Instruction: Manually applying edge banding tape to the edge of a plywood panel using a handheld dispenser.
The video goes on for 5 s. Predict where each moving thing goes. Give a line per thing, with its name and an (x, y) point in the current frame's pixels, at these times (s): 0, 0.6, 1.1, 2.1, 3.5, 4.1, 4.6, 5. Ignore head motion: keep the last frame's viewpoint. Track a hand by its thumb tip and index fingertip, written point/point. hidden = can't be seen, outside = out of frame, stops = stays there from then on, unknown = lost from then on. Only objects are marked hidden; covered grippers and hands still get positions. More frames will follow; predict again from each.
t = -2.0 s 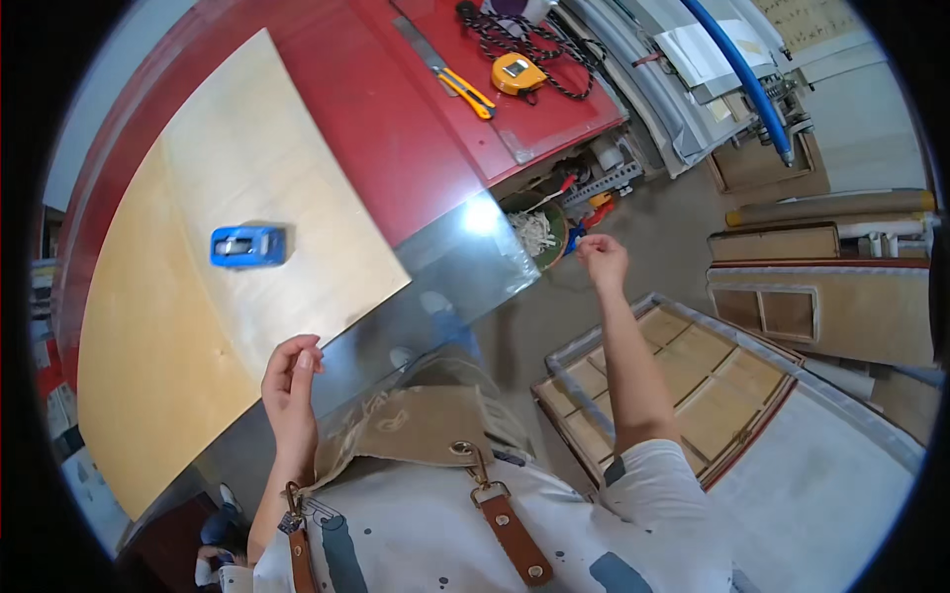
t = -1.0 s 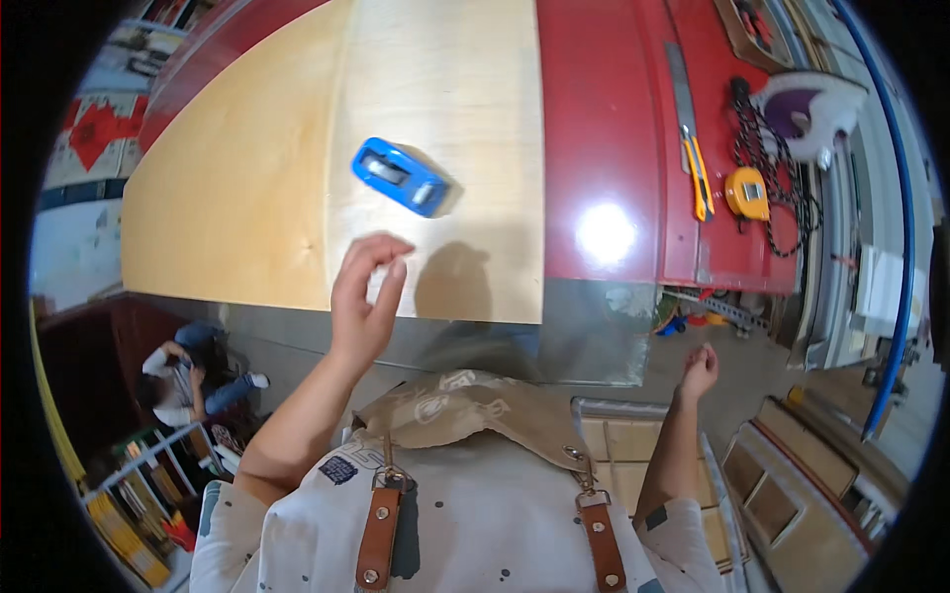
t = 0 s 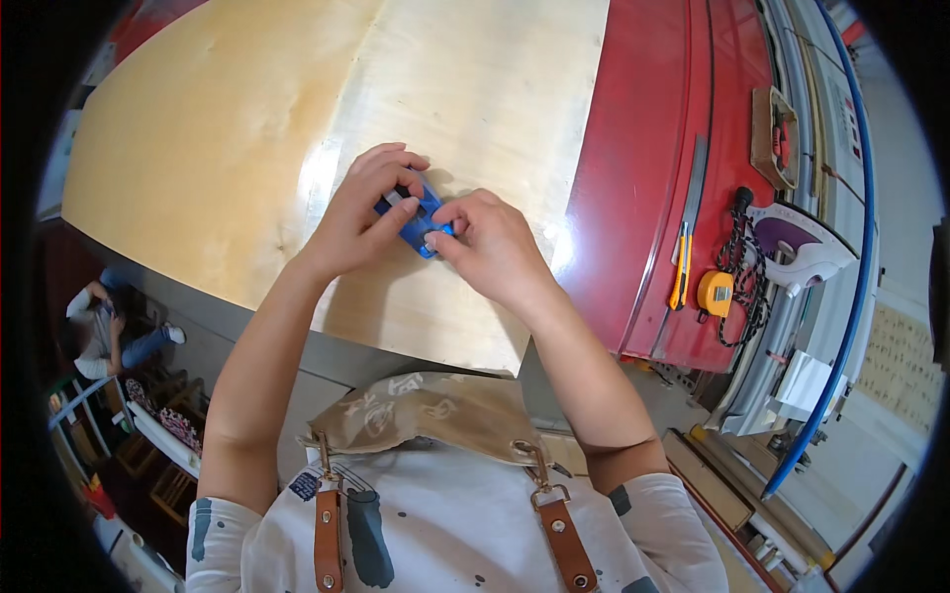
blue tape dispenser: (417, 216) (421, 221) (425, 248) (443, 321) stops
left hand: (409, 206)/(413, 194) (418, 215)/(417, 195) (419, 240)/(416, 222) (435, 320)/(433, 312) (441, 320)/(438, 305) stops
right hand: (438, 240)/(443, 234) (456, 256)/(459, 257) (532, 359)/(529, 355) (541, 282)/(554, 281) (484, 351)/(489, 348) (524, 351)/(525, 350) (525, 345)/(529, 346) (526, 348)/(521, 352)

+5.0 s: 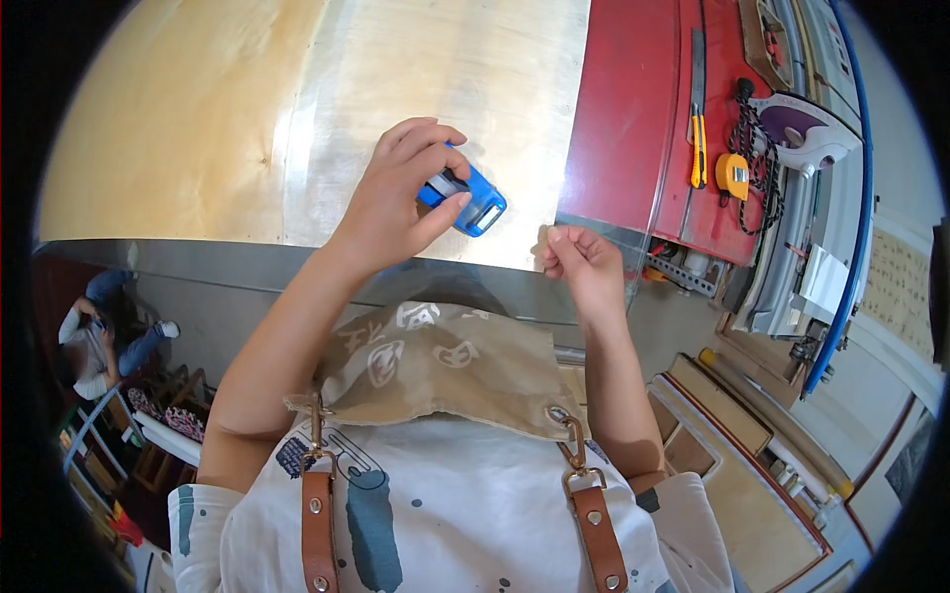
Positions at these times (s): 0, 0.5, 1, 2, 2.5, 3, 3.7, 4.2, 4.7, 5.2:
right hand: (552, 229)/(544, 238) (547, 219)/(549, 238) (547, 240)/(571, 260) (499, 229)/(502, 225) (536, 266)/(536, 262) (528, 240)/(540, 234) (497, 230)/(501, 224) (517, 270)/(520, 265) (515, 264)/(517, 256) (502, 236)/(517, 226)

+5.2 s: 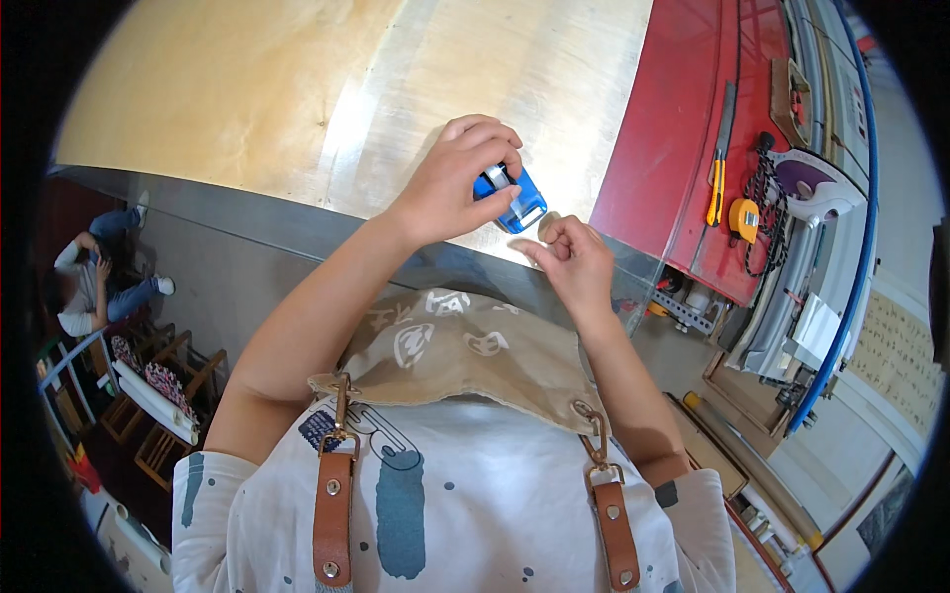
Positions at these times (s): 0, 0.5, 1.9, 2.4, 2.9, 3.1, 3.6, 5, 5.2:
blue tape dispenser: (511, 196) (507, 197) (429, 178) (435, 178) (389, 145) (338, 157) (341, 165) stops
left hand: (508, 190)/(512, 172) (506, 176)/(511, 171) (421, 162)/(424, 155) (433, 176)/(428, 155) (368, 168)/(381, 118) (320, 178)/(331, 127) (328, 156)/(331, 148) (341, 164)/(331, 149) (340, 165)/(330, 149)
right hand: (533, 241)/(548, 235) (528, 219)/(534, 210) (462, 187)/(475, 182) (482, 206)/(485, 198) (454, 237)/(456, 232) (454, 236)/(459, 230) (394, 182)/(410, 172) (400, 220)/(404, 206) (391, 213)/(411, 199)

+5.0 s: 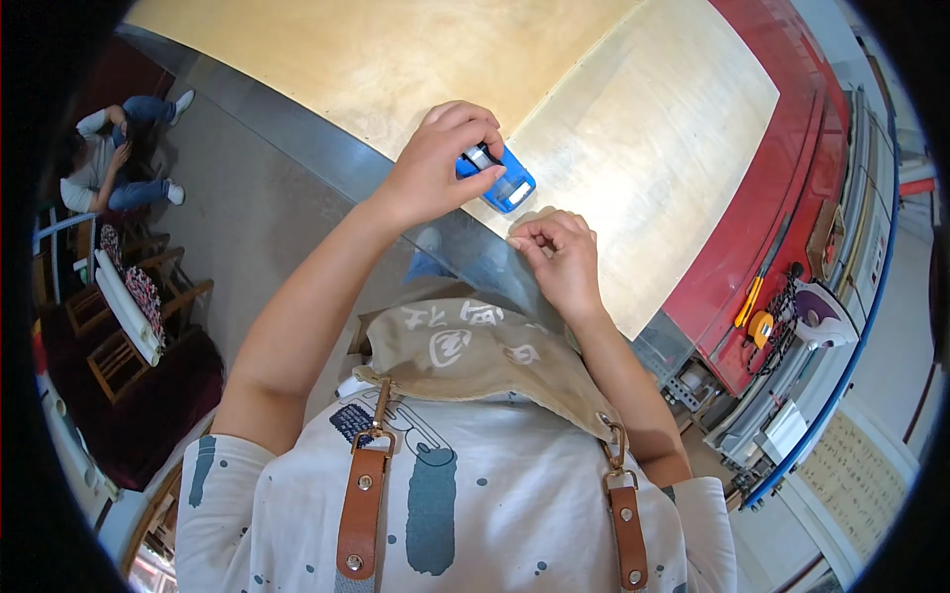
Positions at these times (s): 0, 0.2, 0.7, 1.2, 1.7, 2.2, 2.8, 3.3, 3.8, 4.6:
left hand: (493, 171)/(491, 151) (492, 170)/(490, 151) (485, 156)/(488, 148) (477, 173)/(473, 154) (470, 179)/(467, 159) (467, 178)/(464, 159) (469, 169)/(469, 158) (480, 180)/(474, 161) (480, 183)/(476, 162) (483, 159)/(487, 154)
right hand: (514, 242)/(524, 231) (507, 231)/(532, 227) (513, 192)/(514, 187) (587, 171)/(589, 168) (686, 142)/(684, 145) (683, 130)/(696, 139) (493, 202)/(497, 198) (558, 169)/(560, 171) (642, 88)/(642, 93) (515, 198)/(519, 188)

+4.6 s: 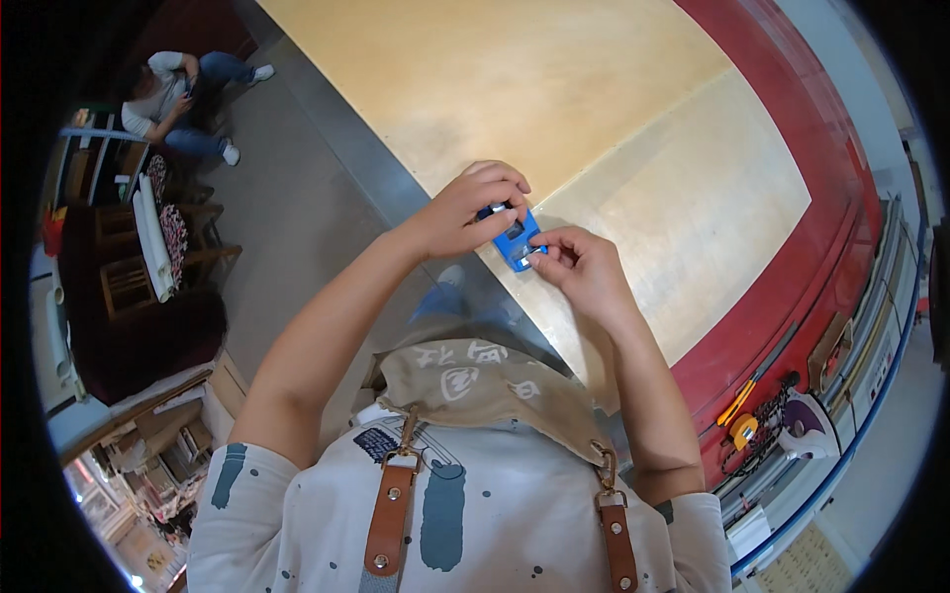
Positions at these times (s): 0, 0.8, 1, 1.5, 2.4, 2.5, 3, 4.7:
blue tape dispenser: (514, 234) (522, 233) (507, 168) (425, 130) (419, 133) (421, 132) (404, 103) (380, 81)
left hand: (510, 218)/(515, 215) (511, 237)/(535, 207) (475, 173)/(512, 138) (396, 141)/(429, 103) (420, 123)/(425, 118) (421, 128)/(425, 119) (403, 100)/(401, 86) (376, 77)/(373, 66)
right hand: (531, 260)/(537, 252) (563, 271)/(567, 269) (498, 270)/(502, 268) (476, 229)/(486, 227) (438, 146)/(445, 149) (444, 155)/(451, 161) (438, 189)/(442, 188) (406, 150)/(411, 143)

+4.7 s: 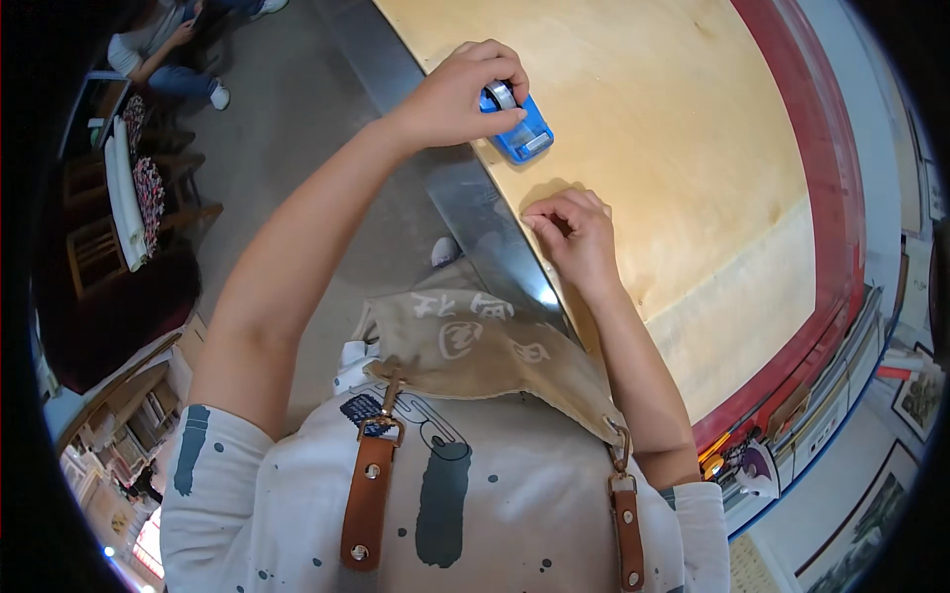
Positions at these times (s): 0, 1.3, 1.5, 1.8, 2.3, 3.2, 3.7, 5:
blue tape dispenser: (517, 123) (510, 99) (499, 74) (502, 76) (494, 77) (484, 39) (484, 48) (456, 9)
left hand: (512, 115)/(511, 96) (509, 93)/(505, 76) (499, 66)/(496, 49) (500, 68)/(497, 51) (496, 54)/(494, 54) (483, 32)/(482, 18) (486, 38)/(486, 29) (454, 3)/outside
right hand: (527, 219)/(535, 214) (529, 179)/(532, 176) (502, 175)/(511, 173) (496, 171)/(514, 165) (517, 89)/(523, 88) (476, 132)/(484, 131) (485, 100)/(497, 109) (439, 76)/(450, 78)

